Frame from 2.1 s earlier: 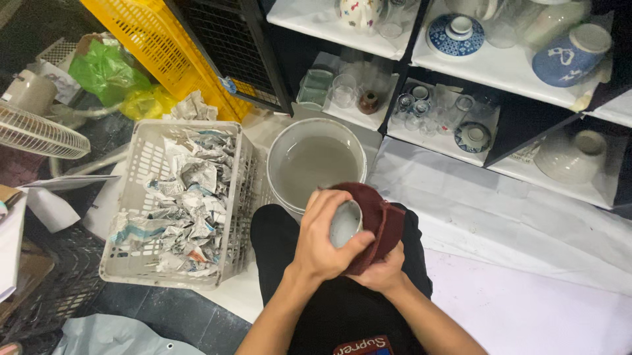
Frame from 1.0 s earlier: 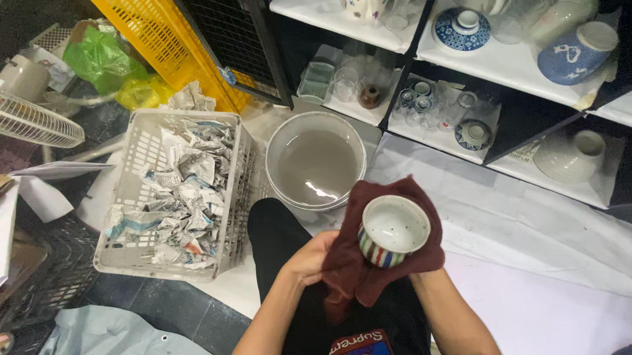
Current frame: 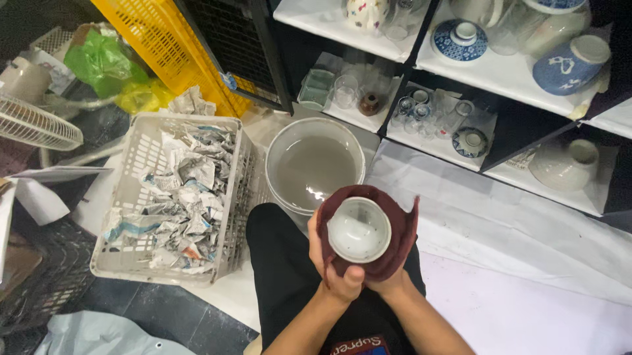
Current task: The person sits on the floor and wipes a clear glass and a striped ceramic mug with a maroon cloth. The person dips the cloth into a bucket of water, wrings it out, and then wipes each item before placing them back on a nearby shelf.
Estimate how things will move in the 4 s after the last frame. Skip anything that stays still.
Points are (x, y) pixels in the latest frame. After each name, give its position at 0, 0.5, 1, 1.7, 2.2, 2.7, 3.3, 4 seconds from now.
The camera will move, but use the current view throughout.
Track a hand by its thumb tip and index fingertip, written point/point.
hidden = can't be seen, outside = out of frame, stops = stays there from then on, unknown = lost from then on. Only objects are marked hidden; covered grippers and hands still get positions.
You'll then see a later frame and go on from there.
striped ceramic mug: (359, 230) (356, 226) (354, 229) (351, 236) (343, 240) (339, 243) (339, 243) (341, 237)
maroon cloth: (390, 237) (388, 237) (394, 228) (399, 230) (386, 250) (379, 261) (393, 244) (374, 250)
left hand: (359, 271)/(328, 202) (344, 245)/(341, 191) (384, 275)/(336, 197) (376, 264)/(346, 214) (367, 262)/(338, 205) (333, 231)/(347, 212) (348, 255)/(348, 209) (328, 195)/(348, 194)
right hand: (341, 252)/(400, 207) (341, 248)/(379, 215) (390, 233)/(421, 209) (408, 230)/(398, 225) (380, 262)/(375, 244) (374, 280)/(379, 254) (368, 259)/(373, 224) (355, 275)/(344, 250)

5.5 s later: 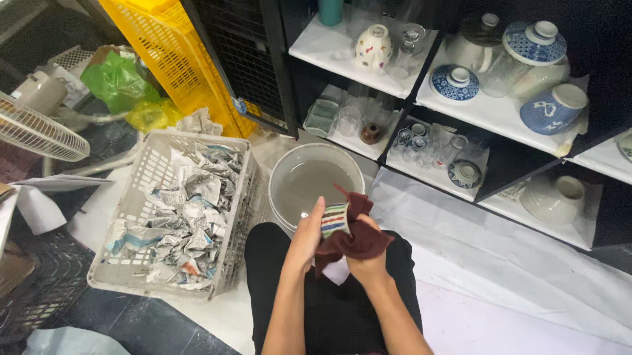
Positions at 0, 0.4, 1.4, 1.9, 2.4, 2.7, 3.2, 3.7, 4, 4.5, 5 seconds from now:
striped ceramic mug: (335, 220) (344, 189) (345, 203) (351, 205) (348, 210) (350, 214) (345, 215) (341, 204) (341, 216) stops
maroon cloth: (357, 237) (361, 203) (366, 217) (372, 221) (376, 218) (374, 216) (365, 215) stops
left hand: (319, 199)/(341, 209) (330, 186)/(331, 177) (340, 208)/(343, 194) (337, 207)/(344, 192) (357, 235)/(344, 192) (363, 242)/(355, 196) (352, 239)/(347, 197) (331, 207)/(341, 197) (345, 241)/(346, 200) (320, 202)/(343, 206) (348, 245)/(337, 196)
right hand: (337, 240)/(347, 221) (354, 206)/(359, 199) (362, 212)/(366, 204) (370, 214)/(376, 205) (367, 216)/(365, 214) (375, 205)/(367, 205) (361, 214)/(355, 210) (356, 227)/(352, 216) (365, 213)/(356, 212) (359, 228)/(351, 219) (360, 222)/(353, 224)

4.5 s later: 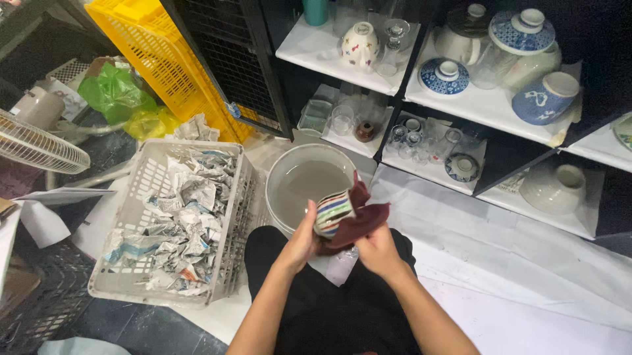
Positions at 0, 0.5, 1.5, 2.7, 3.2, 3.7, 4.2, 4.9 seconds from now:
striped ceramic mug: (334, 212) (334, 216) (332, 220) (335, 247) (326, 258) (345, 235) (339, 217) (307, 64)
maroon cloth: (359, 220) (360, 218) (354, 214) (356, 238) (377, 244) (373, 252) (371, 236) (337, 226)
left hand: (312, 205)/(337, 207) (342, 247)/(328, 198) (346, 235)/(338, 202) (330, 265)/(340, 219) (294, 279)/(327, 217) (339, 271)/(343, 206) (333, 240)/(337, 204) (324, 74)/(286, 66)
right hand: (353, 229)/(345, 220) (355, 222)/(348, 224) (351, 215)/(344, 220) (352, 232)/(346, 223) (362, 274)/(362, 239) (351, 252)/(364, 217) (356, 234)/(359, 210) (337, 226)/(329, 211)

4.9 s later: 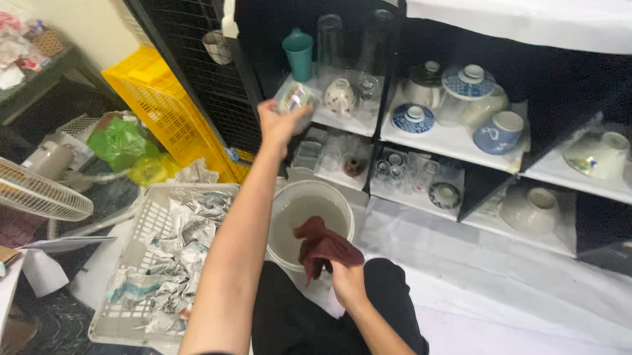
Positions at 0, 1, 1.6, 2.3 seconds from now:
striped ceramic mug: (295, 100) (305, 68) stops
maroon cloth: (326, 247) (353, 259) (354, 239) (325, 217)
left hand: (310, 108)/(277, 101) (311, 87)/(300, 51) (319, 226)/(314, 218) (315, 244)/(308, 253)
right hand: (325, 246)/(318, 233) (361, 267)/(354, 253) (356, 248)/(355, 233) (321, 218)/(317, 219)

